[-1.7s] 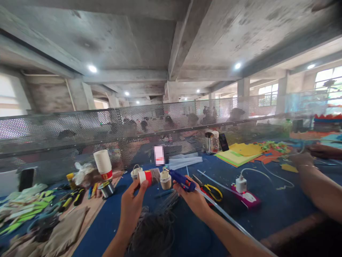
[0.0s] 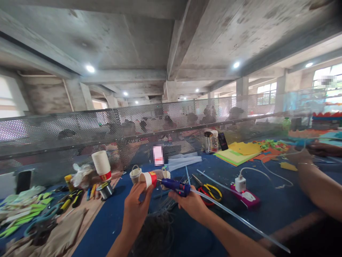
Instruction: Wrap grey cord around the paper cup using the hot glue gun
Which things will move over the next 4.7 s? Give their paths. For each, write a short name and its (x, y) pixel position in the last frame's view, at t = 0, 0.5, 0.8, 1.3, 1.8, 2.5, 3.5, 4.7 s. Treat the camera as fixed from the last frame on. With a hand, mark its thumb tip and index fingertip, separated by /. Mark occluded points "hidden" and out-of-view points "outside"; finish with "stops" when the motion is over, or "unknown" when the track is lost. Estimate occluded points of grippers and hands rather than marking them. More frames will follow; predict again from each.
right hand: (160, 194)/(165, 195) (161, 192)/(165, 199) (162, 191)/(164, 197) (162, 190)/(163, 195) (162, 189)/(163, 194) (161, 191)/(163, 196) (160, 193)/(165, 198) (166, 187)/(164, 202)

